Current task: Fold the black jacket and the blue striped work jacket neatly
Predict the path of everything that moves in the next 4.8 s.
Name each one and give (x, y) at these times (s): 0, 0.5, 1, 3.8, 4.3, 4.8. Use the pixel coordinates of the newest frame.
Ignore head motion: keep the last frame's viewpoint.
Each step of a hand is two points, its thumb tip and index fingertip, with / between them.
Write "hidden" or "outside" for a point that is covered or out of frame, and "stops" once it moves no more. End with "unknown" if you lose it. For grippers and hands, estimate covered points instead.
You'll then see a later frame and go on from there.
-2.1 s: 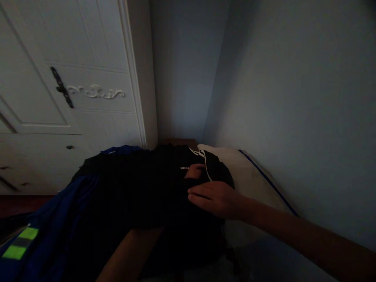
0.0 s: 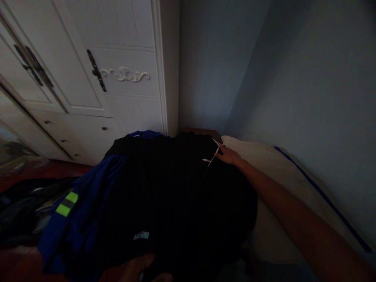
black jacket: hidden (182, 201) (185, 200) (187, 226) (190, 214) (186, 209)

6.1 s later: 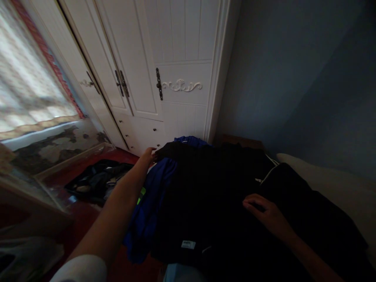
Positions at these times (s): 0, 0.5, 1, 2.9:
black jacket: hidden (234, 213) (234, 214) (238, 223)
right hand: (243, 203)/(243, 206) (244, 203)/(243, 206) (254, 198)/(248, 198) (201, 152)/(204, 151)

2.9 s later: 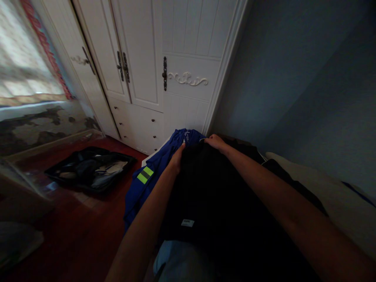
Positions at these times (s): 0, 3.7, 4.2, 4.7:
left hand: (186, 144)/(196, 149) (206, 151)/(199, 147) (206, 157)/(199, 156) (205, 157)/(199, 154)

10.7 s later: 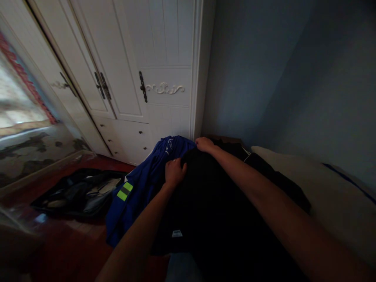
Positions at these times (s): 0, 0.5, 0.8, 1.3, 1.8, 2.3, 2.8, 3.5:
right hand: (197, 146)/(195, 146) (195, 146)/(196, 143) (201, 143)/(204, 142) (205, 135)/(206, 138) (230, 143)/(232, 141) (232, 145)/(235, 146) (233, 147)/(233, 150) (234, 144)/(235, 146)

